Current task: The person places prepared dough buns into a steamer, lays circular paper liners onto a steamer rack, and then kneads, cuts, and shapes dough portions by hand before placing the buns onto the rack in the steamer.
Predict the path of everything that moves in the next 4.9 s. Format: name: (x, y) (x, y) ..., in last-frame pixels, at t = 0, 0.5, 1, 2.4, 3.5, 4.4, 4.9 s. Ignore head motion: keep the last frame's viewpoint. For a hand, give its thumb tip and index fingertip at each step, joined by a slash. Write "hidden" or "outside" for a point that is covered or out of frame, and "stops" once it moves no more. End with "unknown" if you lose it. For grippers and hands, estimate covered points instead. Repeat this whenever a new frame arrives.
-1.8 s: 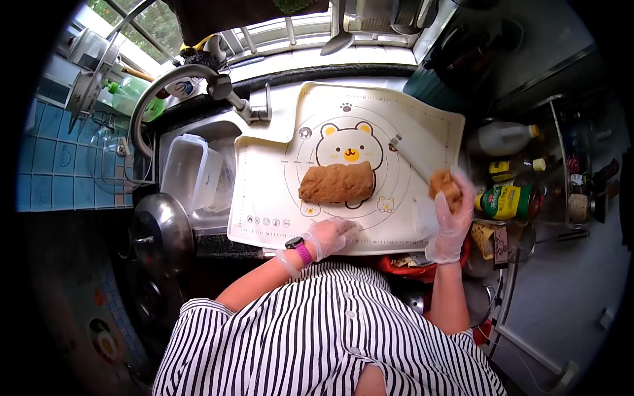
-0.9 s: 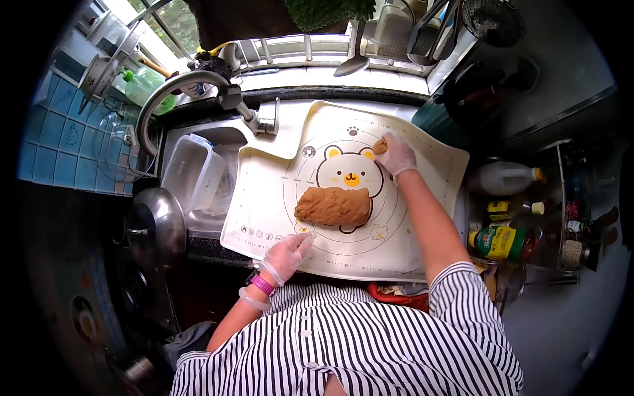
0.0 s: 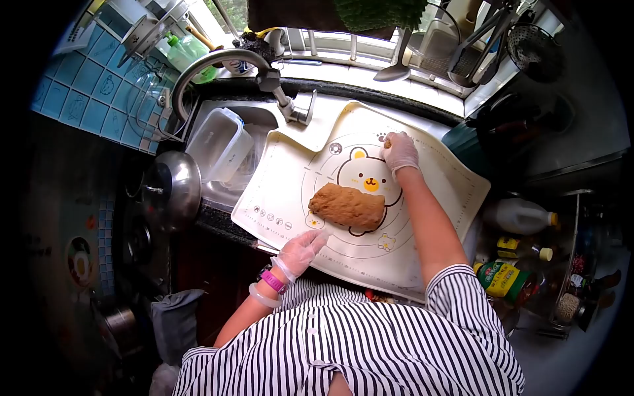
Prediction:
large brown dough log: (348, 207) (348, 207) (342, 205) (329, 204) hidden (342, 208) (342, 208)
small brown dough lump: (390, 145) (312, 168) hidden hidden hidden hidden hidden
white plastic flour bag: (165, 380) (165, 380) (165, 380) (165, 380) (165, 379) (167, 376) (175, 371)
left hand: (325, 239)/(327, 232) (269, 180)/(284, 171) (324, 185)/(322, 168) (268, 296)/(253, 273) outside outside outside
right hand: (384, 148)/(390, 141) (302, 182)/(313, 148) (358, 177)/(370, 156) (319, 214)/(323, 187) (152, 387)/(151, 384) (164, 386)/(162, 384) (174, 384)/(170, 379)

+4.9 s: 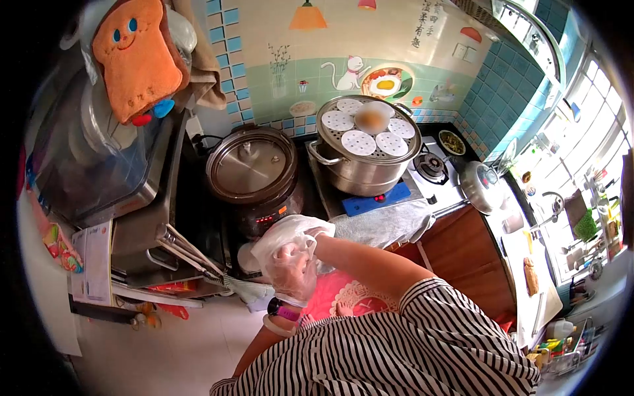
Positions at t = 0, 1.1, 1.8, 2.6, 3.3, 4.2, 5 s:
white plastic flour bag: (289, 246) (315, 242) (416, 260) hidden hidden hidden hidden
left hand: (313, 261)/(308, 259) (314, 247)/(311, 244) (421, 240)/(414, 231) (534, 270)/(538, 262) (532, 283)/(536, 275) (536, 276)/(538, 270) (532, 279)/(533, 274)
right hand: (292, 255)/(288, 245) (331, 236)/(325, 232) (548, 293)/(547, 291) (548, 289)/(548, 287) (542, 280)/(542, 278) (536, 278)/(538, 277) (528, 283)/(531, 280)

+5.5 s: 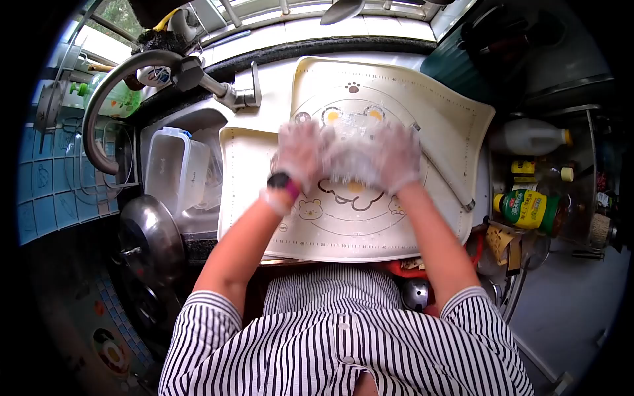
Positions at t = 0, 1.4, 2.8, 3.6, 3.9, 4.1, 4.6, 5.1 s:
large brown dough log: (347, 158) (334, 144) (347, 206) (351, 146) (349, 189) (339, 190) (349, 185) (345, 184)
left hand: (337, 155)/(330, 137) (332, 129)/(319, 118) (357, 223)/(351, 197) (364, 147)/(353, 118) (349, 216)/(351, 183) (279, 193)/(261, 172) (286, 175)/(286, 162) (318, 181)/(290, 153)
right hand: (366, 153)/(377, 133) (330, 158)/(339, 127) (361, 219)/(361, 195) (362, 142)/(366, 117) (364, 203)/(366, 172) (337, 210)/(342, 164) (302, 188)/(301, 164) (324, 198)/(324, 165)

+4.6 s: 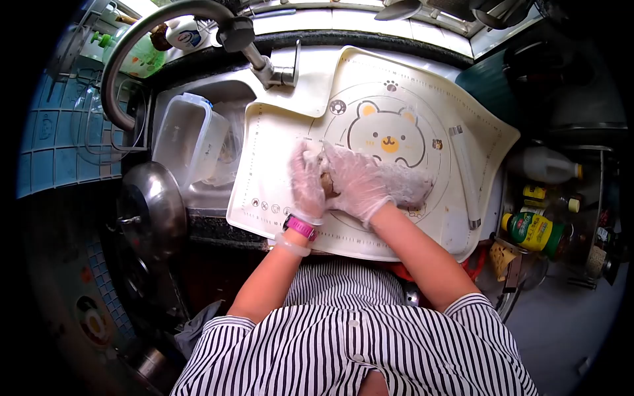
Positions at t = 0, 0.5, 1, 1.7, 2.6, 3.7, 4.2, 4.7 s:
large brown dough log: (374, 181) (371, 181) (373, 166) (392, 165) (368, 208) (388, 155) (378, 196) (383, 181)
left hand: (317, 161)/(317, 148) (350, 173)/(326, 140) (348, 171)/(354, 149) (396, 178)/(393, 136) (369, 244)/(377, 210) (386, 147)/(388, 119) (376, 222)/(396, 186) (365, 202)/(371, 156)
right hand: (330, 177)/(333, 152) (350, 190)/(355, 158) (381, 184)/(390, 150) (398, 185)/(412, 153) (370, 234)/(380, 199) (395, 137)/(404, 114) (393, 233)/(416, 193) (399, 206)/(417, 169)

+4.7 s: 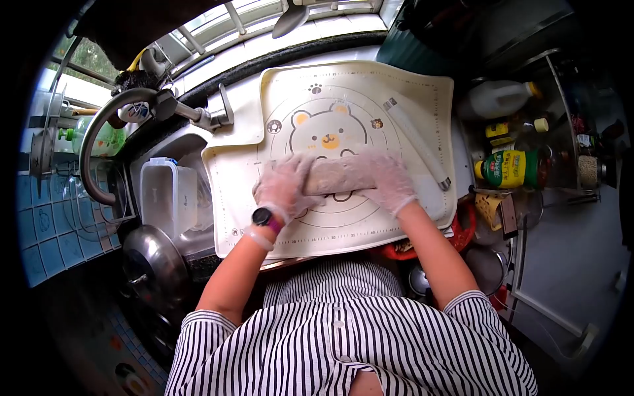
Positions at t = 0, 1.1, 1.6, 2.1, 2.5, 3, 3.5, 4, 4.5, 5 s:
large brown dough log: (332, 176) (331, 176) (327, 179) (314, 181) (297, 192) (296, 195) (305, 199) (327, 208) (315, 199) (300, 196)
white plastic dough scraper: (429, 196) (423, 199) (359, 177) (344, 163) (369, 167) (419, 194) hidden hidden hidden hidden
left hand: (321, 201)/(312, 158) (323, 209)/(299, 155) (343, 200)/(336, 150) (336, 196)/(331, 159) (329, 217)/(315, 178) (365, 183)/(362, 158) (397, 206)/(392, 201) (434, 215)/(428, 214) (392, 207)/(388, 202) (412, 203)/(421, 195)
right hand: (358, 194)/(361, 154) (418, 195)/(427, 186) (361, 169)/(370, 160) (352, 159)/(360, 155) (378, 155)/(383, 156) (401, 193)/(415, 164) (383, 194)/(369, 170) (406, 195)/(400, 162) (407, 217)/(406, 211) (468, 284)/(453, 301)

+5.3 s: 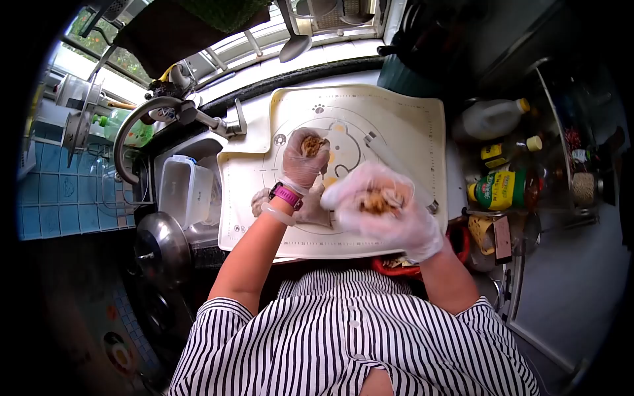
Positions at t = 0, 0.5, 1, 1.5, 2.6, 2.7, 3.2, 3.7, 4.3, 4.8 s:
floured dough portion: (377, 201) (346, 160) (349, 163) (347, 163) (352, 161) (353, 157) stops
left hand: (328, 146)/(319, 139) (316, 150)/(305, 124) (337, 151)/(341, 142) (341, 151)/(341, 138) (340, 144)/(349, 137) (341, 148)/(349, 141) (280, 138)/(281, 128) (297, 125)/(314, 135) (307, 143)/(313, 139) (304, 147)/(313, 133)
right hand: (349, 222)/(345, 208) (344, 169)/(364, 138) (369, 148)/(355, 145) (378, 150)/(367, 141) (368, 146)/(362, 140) (373, 136)/(361, 132) (321, 161)/(330, 136) (317, 161)/(316, 148) (325, 165)/(324, 144) (326, 164)/(325, 137)

